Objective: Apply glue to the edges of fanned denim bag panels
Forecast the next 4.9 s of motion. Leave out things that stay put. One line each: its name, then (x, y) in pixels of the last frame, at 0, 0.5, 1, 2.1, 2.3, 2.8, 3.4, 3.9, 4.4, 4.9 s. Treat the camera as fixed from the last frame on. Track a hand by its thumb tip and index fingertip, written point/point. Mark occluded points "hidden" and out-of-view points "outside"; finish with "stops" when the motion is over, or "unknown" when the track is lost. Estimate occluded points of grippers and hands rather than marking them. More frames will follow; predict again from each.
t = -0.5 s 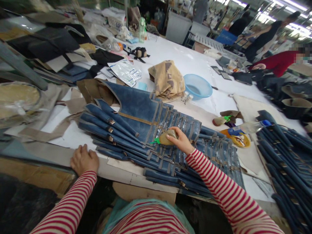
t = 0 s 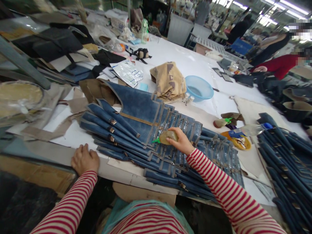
glue bottle with green nozzle: (167, 137) (168, 130) (170, 122) (174, 106) (171, 116) (173, 103) (169, 113) (168, 118) (166, 123) (161, 134)
right hand: (167, 138)/(168, 129) (168, 133)/(169, 124) (169, 126)/(171, 118) (172, 108)/(176, 100) (171, 117)/(174, 110) (172, 103)/(177, 96) (168, 113)/(172, 106) (167, 119)/(171, 112) (165, 123)/(167, 116) (162, 131)/(164, 127)

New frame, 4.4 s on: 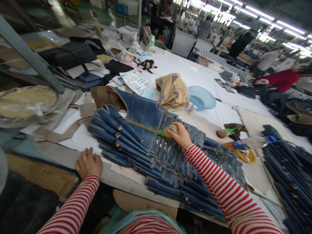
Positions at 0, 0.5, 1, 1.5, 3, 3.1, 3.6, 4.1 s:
glue bottle with green nozzle: (170, 131) (165, 141) (166, 146) (165, 147) (167, 132) (168, 129) (170, 121) (174, 111)
right hand: (169, 130)/(171, 124) (166, 138)/(167, 134) (167, 143)/(168, 139) (166, 144)/(168, 138) (167, 135)/(167, 126) (167, 134)/(167, 125) (169, 125)/(169, 116) (172, 114)/(175, 106)

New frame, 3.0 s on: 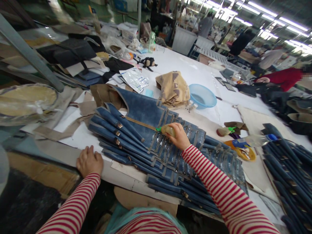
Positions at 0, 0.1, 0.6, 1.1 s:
glue bottle with green nozzle: (168, 130) (169, 127) (170, 119) (174, 109)
right hand: (167, 133)/(167, 125) (167, 132)/(168, 123) (169, 123)/(170, 115) (172, 112)/(175, 105)

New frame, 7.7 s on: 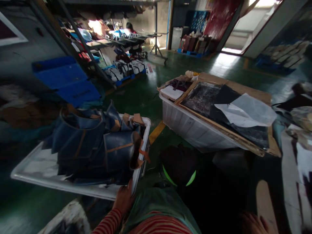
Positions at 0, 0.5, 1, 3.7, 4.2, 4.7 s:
white plastic bin of denim panels: (85, 166) (97, 148) (117, 129) (156, 71) stops
denim bag panel with brown stripe: (120, 150) (120, 150) (120, 150) (144, 86) (175, 66) (218, 94)
left hand: (133, 193)/(133, 182) (156, 158)/(150, 148) (128, 151)/(129, 142) unknown

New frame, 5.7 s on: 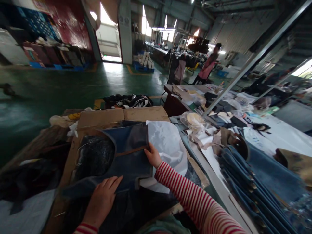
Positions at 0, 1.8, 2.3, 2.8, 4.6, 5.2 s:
denim bag panel with brown stripe: (129, 155) (165, 148) stops
denim bag panel with brown stripe: hidden outside hidden hidden (169, 160) (171, 158)
left hand: (110, 191)/(123, 177) outside unknown

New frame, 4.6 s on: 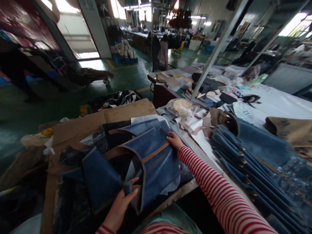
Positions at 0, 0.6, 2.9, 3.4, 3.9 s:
denim bag panel with brown stripe: (101, 179) (103, 178) (118, 178) (126, 155) (149, 140)
left hand: (136, 186)/(136, 178) (141, 188)/(139, 185) (97, 220)/(97, 194) unknown
right hand: (166, 137)/(165, 133) (171, 137)/(170, 132) (123, 172)/(113, 166) (158, 164)/(151, 164) (164, 151)/(162, 149)

